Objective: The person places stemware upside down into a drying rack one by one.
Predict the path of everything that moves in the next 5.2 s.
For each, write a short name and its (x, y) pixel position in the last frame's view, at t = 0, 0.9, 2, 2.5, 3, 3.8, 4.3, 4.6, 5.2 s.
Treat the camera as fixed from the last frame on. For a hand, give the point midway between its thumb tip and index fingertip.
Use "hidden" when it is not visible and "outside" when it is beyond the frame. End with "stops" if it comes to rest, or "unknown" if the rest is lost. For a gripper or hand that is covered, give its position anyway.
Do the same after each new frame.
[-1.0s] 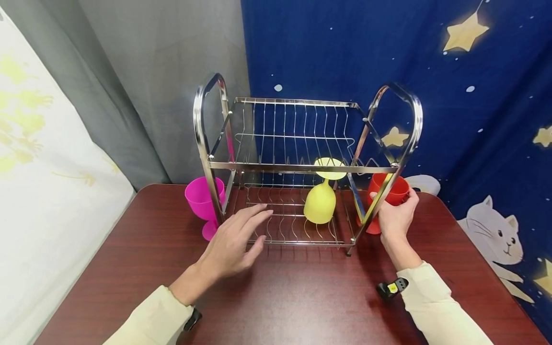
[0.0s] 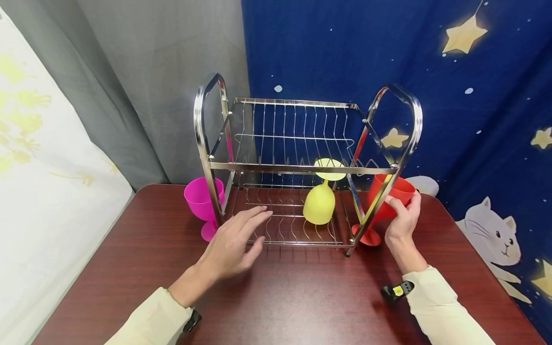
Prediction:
red plastic goblet: (385, 204) (390, 208) hidden (399, 231) (397, 235) (392, 240) (385, 240) (379, 240) (369, 239)

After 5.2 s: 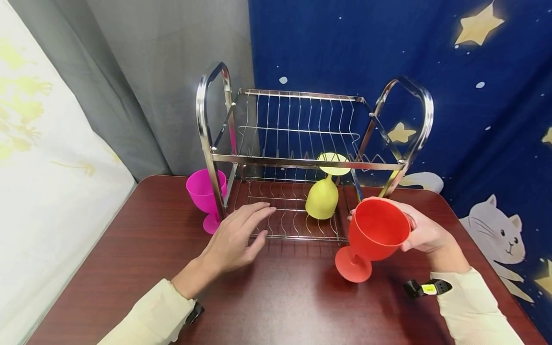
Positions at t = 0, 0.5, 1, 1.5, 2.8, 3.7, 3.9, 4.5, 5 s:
red plastic goblet: (373, 237) (361, 235) (353, 234) (343, 232) (325, 237) (319, 249) (319, 252) (320, 254) (317, 245)
right hand: (377, 223) (364, 219) (355, 217) (347, 218) (315, 222) (300, 235) (298, 240) (297, 240) (304, 229)

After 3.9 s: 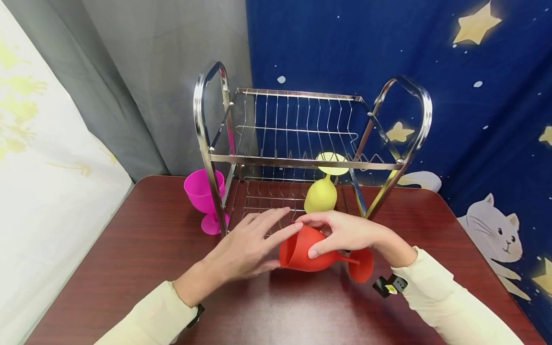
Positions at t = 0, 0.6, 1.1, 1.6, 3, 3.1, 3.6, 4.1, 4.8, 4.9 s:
red plastic goblet: (317, 252) (318, 254) (315, 245) (317, 248) (316, 236) (316, 235) (313, 232) (315, 227) (316, 219) (315, 218)
left hand: (288, 248) (286, 252) (280, 246) (279, 247) (273, 242) (273, 241) (272, 239) (275, 236) (269, 230) (265, 226)
right hand: (297, 240) (296, 240) (303, 229) (310, 231) (334, 213) (330, 217) (326, 228) (330, 220) (324, 210) (322, 208)

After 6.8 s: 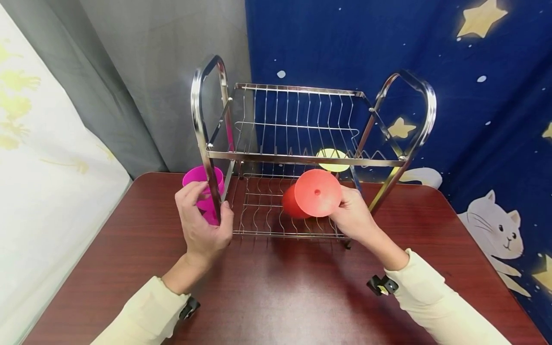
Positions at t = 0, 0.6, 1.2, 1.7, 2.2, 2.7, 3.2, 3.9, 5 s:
red plastic goblet: (306, 197) (304, 194) (297, 192) (293, 192) (294, 191) (293, 190) stops
right hand: (311, 197) (305, 194) (298, 191) (293, 190) (290, 186) (289, 187) (288, 182) (290, 177) (295, 173)

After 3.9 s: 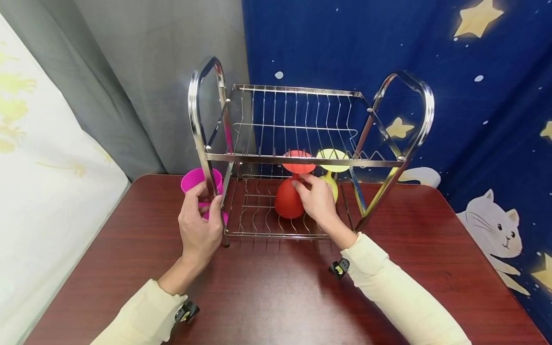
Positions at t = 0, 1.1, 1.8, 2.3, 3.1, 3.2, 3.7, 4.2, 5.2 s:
left hand: (209, 190) (203, 192) (192, 193) (185, 191) stops
right hand: (289, 178) (294, 174) (298, 178) (300, 182) (306, 185) (306, 186) (304, 190) (310, 189) (313, 192)

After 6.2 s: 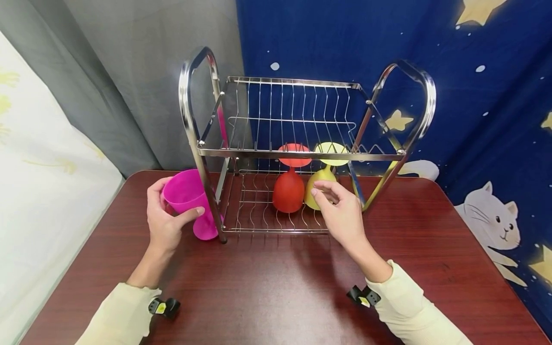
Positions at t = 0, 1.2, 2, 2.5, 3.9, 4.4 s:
magenta plastic goblet: (191, 201) (189, 217) (194, 230) (198, 239) (227, 242) (240, 237)
left hand: (180, 193) (170, 209) (179, 222) (186, 231) (215, 232) (226, 226)

